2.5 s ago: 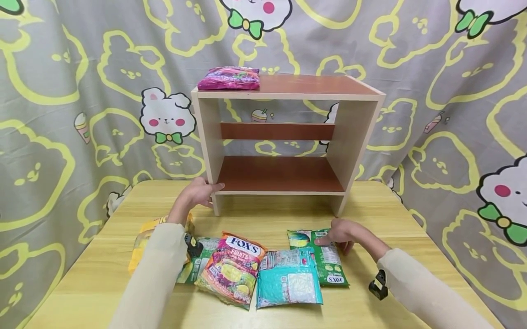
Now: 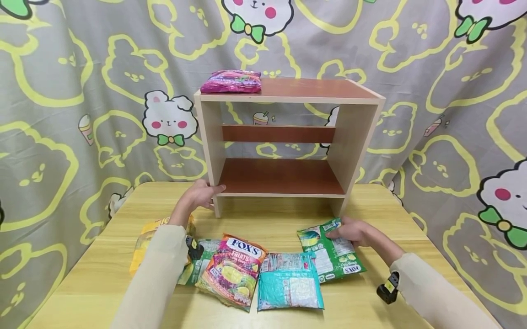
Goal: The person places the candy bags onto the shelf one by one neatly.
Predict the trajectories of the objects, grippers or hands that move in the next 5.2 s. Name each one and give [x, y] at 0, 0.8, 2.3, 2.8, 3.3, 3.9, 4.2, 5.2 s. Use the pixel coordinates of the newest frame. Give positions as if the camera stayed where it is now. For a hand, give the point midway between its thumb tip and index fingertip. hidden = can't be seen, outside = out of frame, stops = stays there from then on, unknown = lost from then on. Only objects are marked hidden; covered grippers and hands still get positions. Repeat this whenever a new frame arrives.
green Fox's candy bag: [331, 250] [336, 247] [344, 222] [339, 231] [351, 241] [347, 245] stops
right hand: [331, 237] [335, 235] [350, 219] [347, 234] [341, 242] [340, 237] [340, 238] [343, 242]

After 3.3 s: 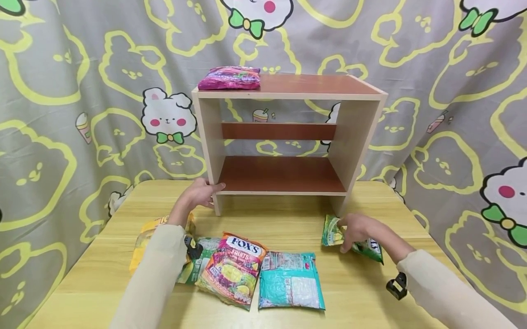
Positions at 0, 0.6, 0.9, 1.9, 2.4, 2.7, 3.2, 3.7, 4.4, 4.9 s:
green Fox's candy bag: [352, 239] [348, 243] [348, 243] [348, 243] [349, 246] [349, 252] [349, 253] [351, 250] [349, 245] [349, 243]

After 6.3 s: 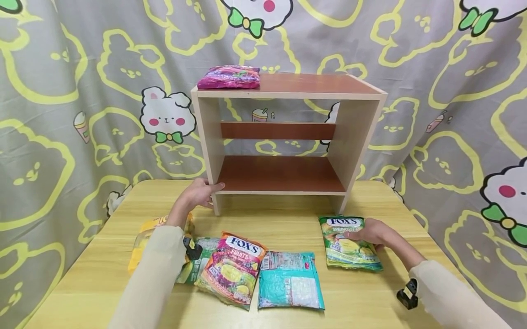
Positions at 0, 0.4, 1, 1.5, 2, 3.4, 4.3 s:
green Fox's candy bag: [348, 243] [348, 242] [345, 238] [342, 235] [336, 233] [336, 215] [329, 164]
right hand: [357, 237] [356, 234] [350, 229] [346, 226] [341, 223] [338, 206] [332, 150]

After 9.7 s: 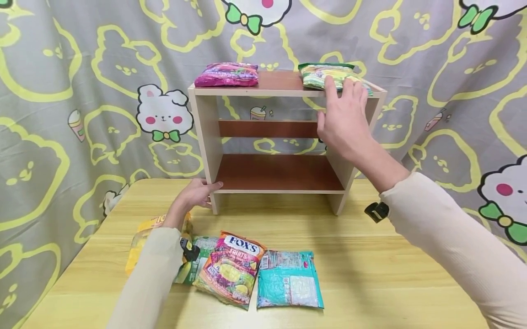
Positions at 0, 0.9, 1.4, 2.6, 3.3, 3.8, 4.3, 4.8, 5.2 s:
green Fox's candy bag: [331, 76] [300, 73] [292, 73] stops
right hand: [325, 91] [293, 89] [284, 88] [281, 87] [283, 85] [287, 85] [288, 134] [284, 187] [281, 222]

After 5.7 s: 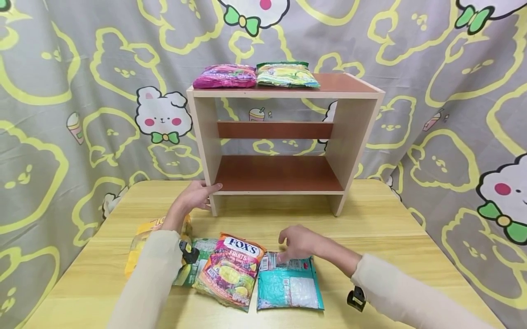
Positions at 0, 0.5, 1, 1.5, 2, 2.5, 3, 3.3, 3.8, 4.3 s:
teal candy bag: [289, 280] [289, 280] [291, 278] [306, 263] [319, 251] [322, 250] [323, 249] [322, 250] [323, 251] [321, 246]
right hand: [279, 256] [278, 265] [280, 264] [297, 250] [312, 238] [317, 236] [320, 237] [321, 237] [323, 235] [325, 229]

